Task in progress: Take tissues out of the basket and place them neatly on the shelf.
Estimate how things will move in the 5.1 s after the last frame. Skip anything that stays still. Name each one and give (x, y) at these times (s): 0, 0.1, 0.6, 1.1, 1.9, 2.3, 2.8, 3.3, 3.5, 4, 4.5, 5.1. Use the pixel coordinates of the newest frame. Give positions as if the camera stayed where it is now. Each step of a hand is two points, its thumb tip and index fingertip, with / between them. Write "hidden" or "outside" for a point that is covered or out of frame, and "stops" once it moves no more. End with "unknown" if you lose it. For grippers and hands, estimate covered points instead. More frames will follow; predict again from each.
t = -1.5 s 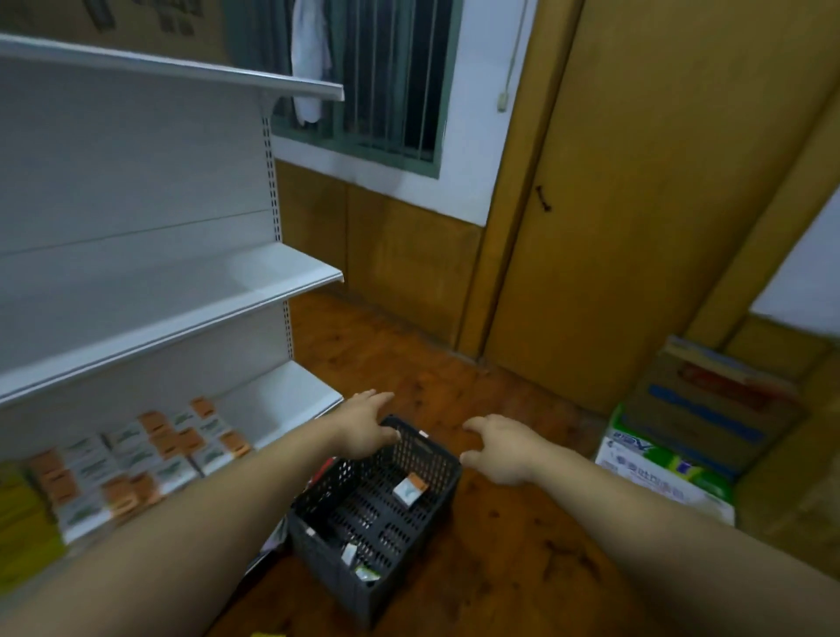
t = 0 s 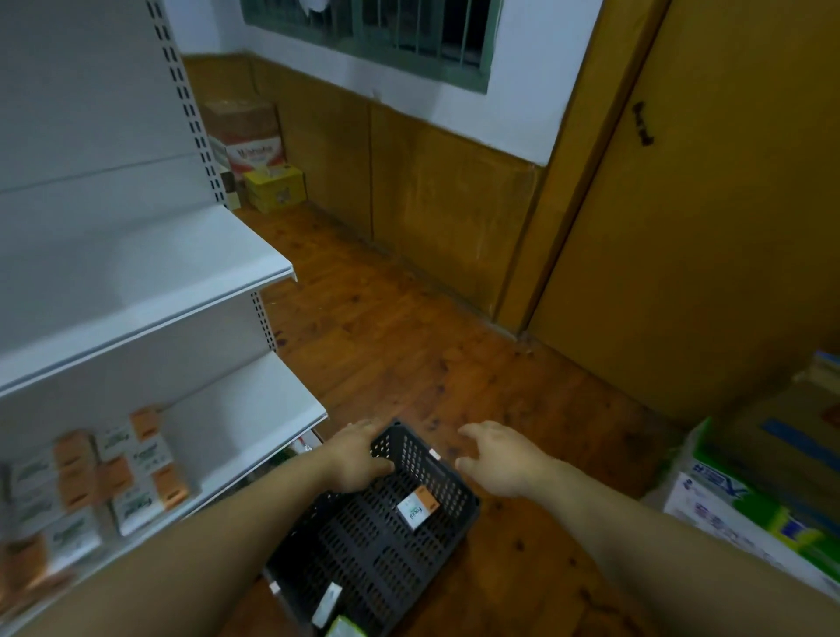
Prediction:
white and orange Facial tissue pack: (417, 507) (417, 507) (417, 507) (417, 507) (402, 505) (364, 475) (304, 423) (58, 548) outside outside (19, 478) (35, 459)
left hand: (395, 461)/(387, 415) (389, 465)/(384, 422) (391, 490)/(381, 467) (399, 518)/(387, 493) (397, 508)/(389, 499) (351, 483)/(349, 469) (276, 445)/(260, 420) outside outside outside outside outside
right hand: (453, 456)/(459, 422) (445, 455)/(452, 425) (424, 489)/(428, 477) (420, 503)/(425, 483) (415, 507)/(412, 485) (377, 478)/(376, 450) (327, 433)/(327, 392) (90, 587)/(82, 484) outside outside (42, 475)/(47, 480) (47, 465)/(50, 443)

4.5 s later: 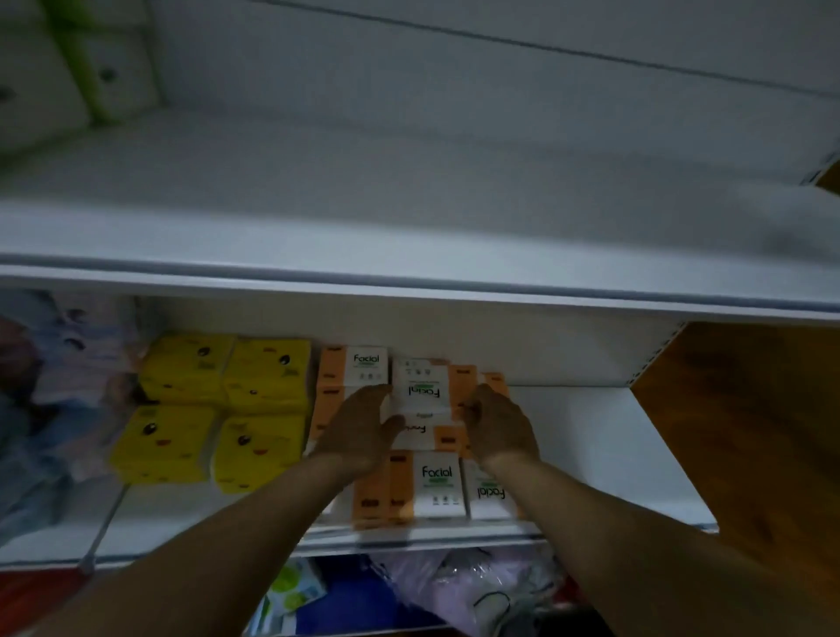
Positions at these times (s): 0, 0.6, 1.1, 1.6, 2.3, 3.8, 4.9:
white and orange Facial tissue pack: (433, 387) (421, 369) (425, 363) stops
white and orange Facial tissue pack: outside outside outside outside outside outside (436, 462)
left hand: (401, 410)/(389, 379) (389, 403)/(372, 369) (476, 545)/(461, 471) outside outside outside/(641, 624) (423, 474)/(408, 455)
right hand: (469, 402)/(465, 409) (446, 387)/(450, 365) (612, 604)/(610, 591) outside outside outside/(723, 626) (460, 455)/(464, 443)

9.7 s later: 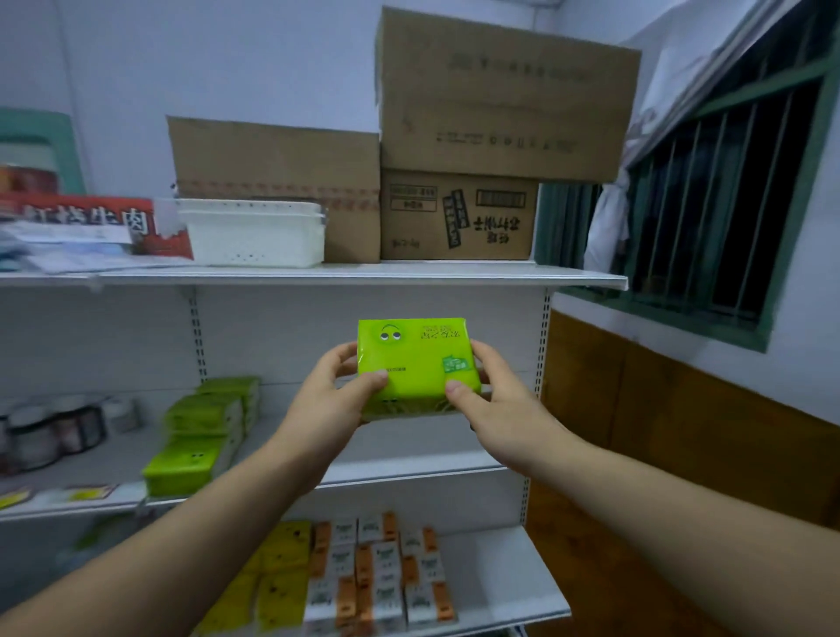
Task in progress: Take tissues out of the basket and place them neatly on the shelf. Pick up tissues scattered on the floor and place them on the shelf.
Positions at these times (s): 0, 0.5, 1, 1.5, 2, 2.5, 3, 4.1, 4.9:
green smiley tissue pack: (416, 365) (196, 444) (138, 500) (183, 442) (187, 436) stops
left hand: (381, 369)/(371, 342) (146, 456)/(144, 431) (89, 510)/(79, 506) (148, 447)/(149, 436) (162, 454)/(139, 435) (91, 631)/(85, 592) outside outside outside
right hand: (445, 376)/(449, 342) (210, 466)/(228, 418) (146, 522)/(174, 477) (200, 449)/(212, 430) (200, 454)/(227, 428) (176, 626)/(205, 595) outside outside outside

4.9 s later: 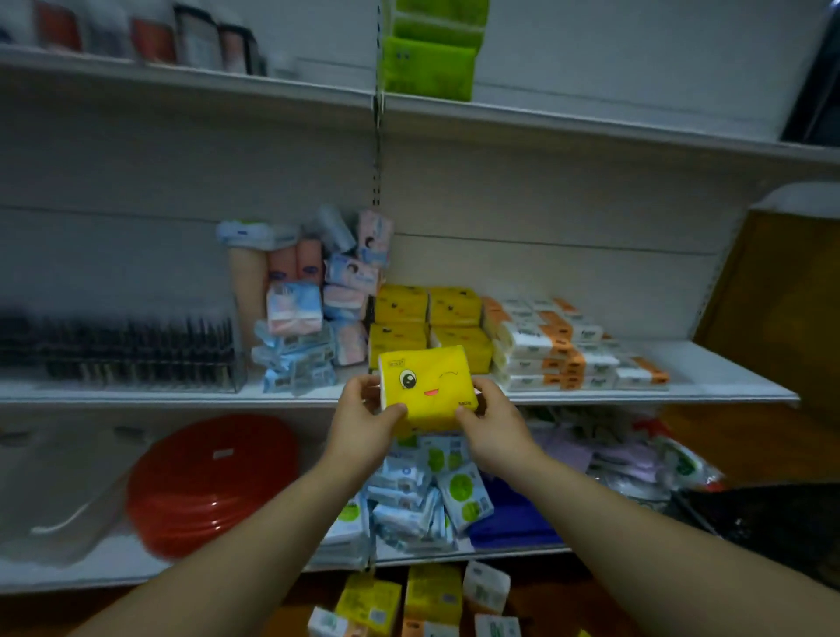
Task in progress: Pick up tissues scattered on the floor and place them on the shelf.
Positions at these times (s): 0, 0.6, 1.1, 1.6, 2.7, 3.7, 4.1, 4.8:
yellow winking-face tissue pack: (427, 387) (419, 328) (407, 316) (400, 317) (395, 321) stops
white and orange Facial tissue pack: (441, 629) (441, 629) (441, 629) (441, 629) (441, 629) (448, 509) (493, 384) (612, 335)
left hand: (403, 401)/(387, 380) (390, 351)/(389, 328) (394, 331)/(392, 318) (399, 340)/(387, 314) (412, 624)/(402, 605) (426, 526)/(431, 519) (466, 398)/(456, 373) (550, 361)/(542, 331)
right hand: (457, 401)/(457, 378) (440, 346)/(445, 325) (421, 327)/(421, 315) (404, 346)/(420, 320) (445, 635)/(451, 611) (452, 551)/(463, 497) (497, 420)/(502, 380) (602, 359)/(609, 334)

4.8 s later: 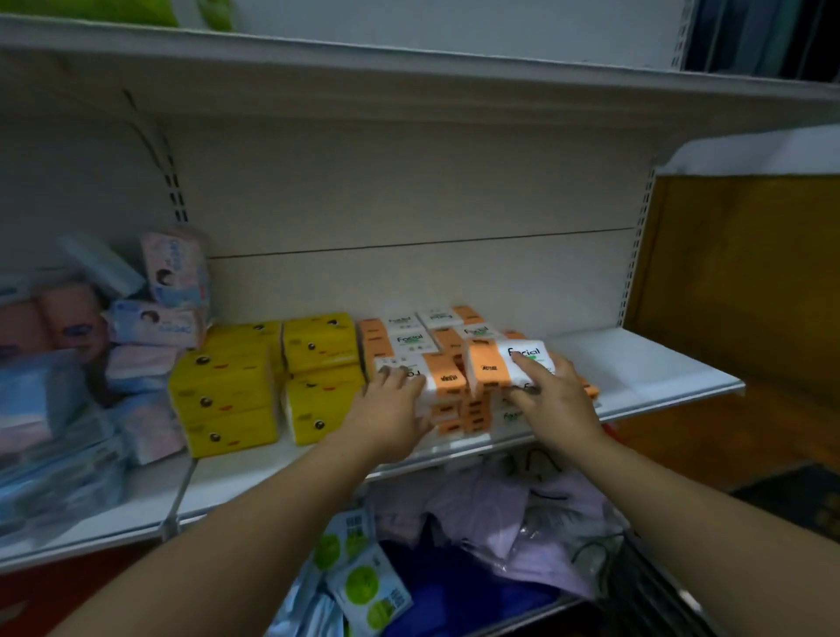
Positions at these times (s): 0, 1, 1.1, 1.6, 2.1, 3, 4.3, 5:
yellow winking-face tissue pack: outside outside outside outside outside (268, 438) (326, 368) (326, 368)
left hand: (434, 413)/(423, 367) (357, 590)/(350, 511) outside/(355, 562) outside outside (206, 484)/(198, 431) (276, 515)/(267, 447) outside
right hand: (505, 393)/(512, 355) (401, 581)/(405, 522) (409, 636)/(411, 572) outside outside (285, 468)/(282, 422) (311, 520)/(315, 491) outside

